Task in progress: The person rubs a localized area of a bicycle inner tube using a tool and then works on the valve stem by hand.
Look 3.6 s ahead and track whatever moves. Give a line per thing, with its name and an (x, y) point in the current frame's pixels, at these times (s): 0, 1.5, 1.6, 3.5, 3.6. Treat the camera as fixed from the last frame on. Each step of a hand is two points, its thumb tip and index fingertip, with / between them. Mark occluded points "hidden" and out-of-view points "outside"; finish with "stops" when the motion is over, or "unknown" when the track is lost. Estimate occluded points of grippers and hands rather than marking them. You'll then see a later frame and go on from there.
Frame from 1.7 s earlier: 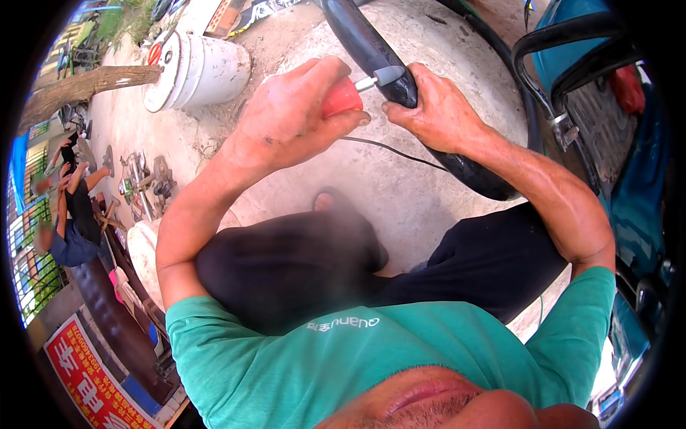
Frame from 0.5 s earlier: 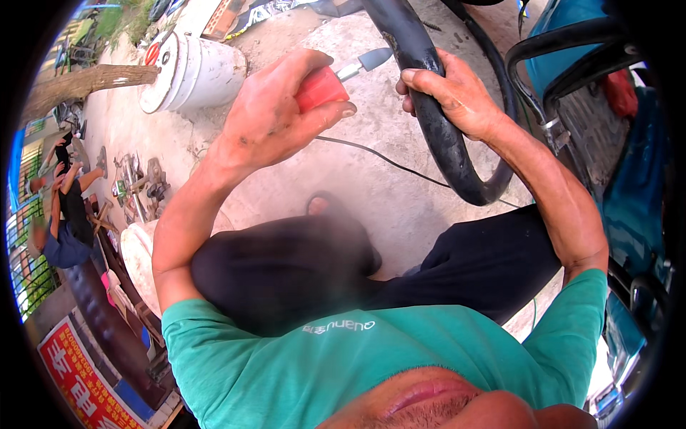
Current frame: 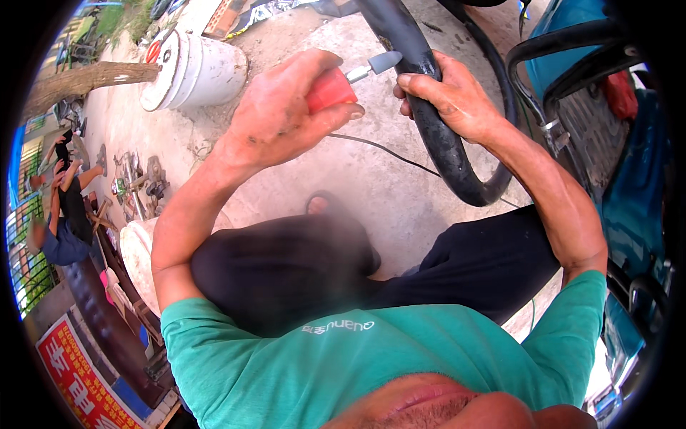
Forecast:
right hand: (402, 81)/(401, 80) (392, 96)/(398, 83) (394, 92)/(398, 81) (415, 94)/(421, 70) (414, 95)/(420, 69)

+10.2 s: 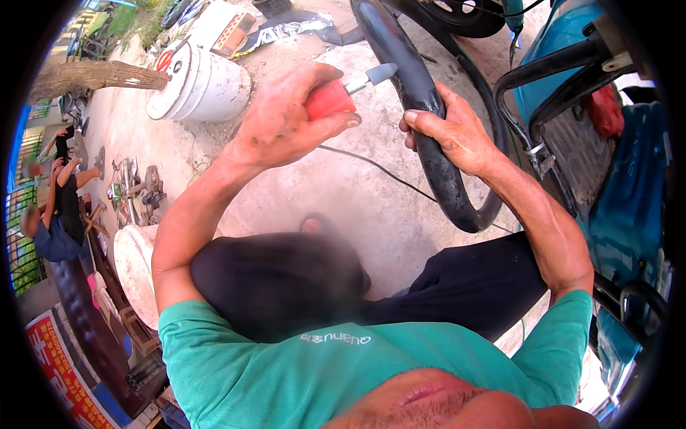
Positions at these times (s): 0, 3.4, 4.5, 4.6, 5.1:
red rotary grinder with gray stone tip: (332, 98) (345, 117) (338, 100) (342, 111) (348, 112)
black rubber inner tube: (427, 110) (404, 124) stops
left hand: (349, 118)/(334, 75) (354, 138)/(347, 97) (351, 123)/(337, 83) (353, 130)/(342, 89) (360, 139)/(352, 94)
right hand: (407, 115)/(407, 106) (391, 138)/(401, 112) stops

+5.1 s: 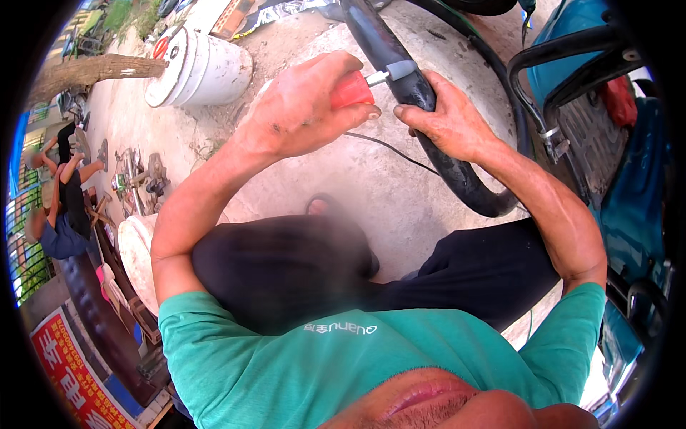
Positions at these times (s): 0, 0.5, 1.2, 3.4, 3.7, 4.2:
red rotary grinder with gray stone tip: (353, 88) (340, 77) (350, 90) (343, 97) (346, 97) (356, 97)
black rubber inner tube: (417, 97) (424, 92) (431, 90) (424, 91) (422, 91) (415, 94)
left hand: (366, 116)/(357, 69) (355, 97)/(339, 56) (365, 114)/(353, 62) (354, 122)/(347, 72) (358, 122)/(351, 74) (366, 124)/(359, 74)
right hand: (401, 111)/(411, 89) (404, 101)/(406, 87) (412, 92)/(408, 85) (404, 96)/(413, 73) (401, 98)/(411, 73) (398, 103)/(411, 77)

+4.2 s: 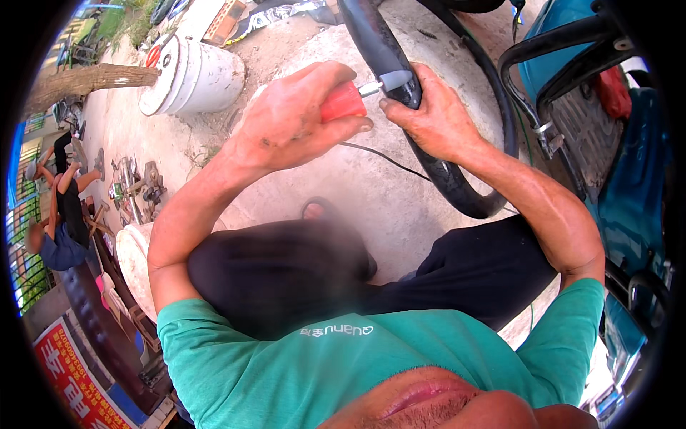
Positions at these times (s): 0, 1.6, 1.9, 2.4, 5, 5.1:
red rotary grinder with gray stone tip: (345, 100) (345, 85) (331, 88) (340, 96) (330, 78) (329, 79)
black rubber inner tube: (405, 94) (400, 94) (407, 92) (411, 92) (417, 88) (417, 88)
left hand: (357, 126)/(348, 76) (362, 112)/(349, 68) (349, 110)/(332, 69) (356, 122)/(346, 73) (350, 99)/(331, 53) (349, 99)/(331, 52)
right hand: (388, 104)/(401, 77) (386, 110)/(398, 82) (387, 100)/(402, 76) (389, 98)/(401, 81) (398, 87)/(393, 81) (397, 88)/(393, 82)

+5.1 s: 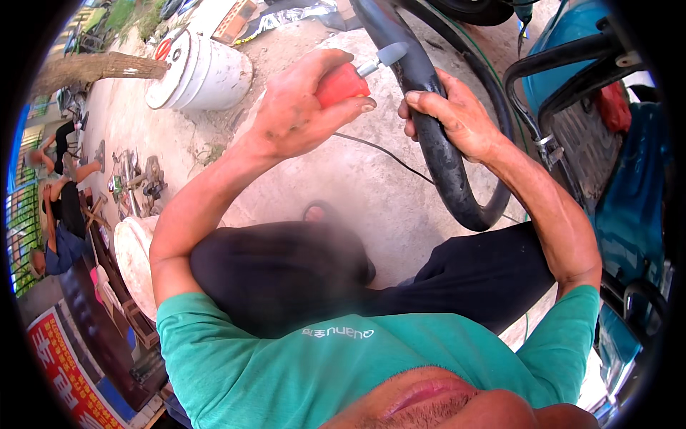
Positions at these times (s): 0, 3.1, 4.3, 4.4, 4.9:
black rubber inner tube: (427, 97) (431, 96) (412, 110) (413, 109) (423, 102)
left hand: (362, 103)/(347, 57) (348, 106)/(333, 63) (363, 109)/(351, 63) (362, 105)/(347, 60) (347, 109)/(335, 66)
right hand: (409, 96)/(403, 90) (411, 104)/(414, 72) (397, 125)/(401, 83) (398, 126)/(402, 84) (405, 112)/(413, 72)

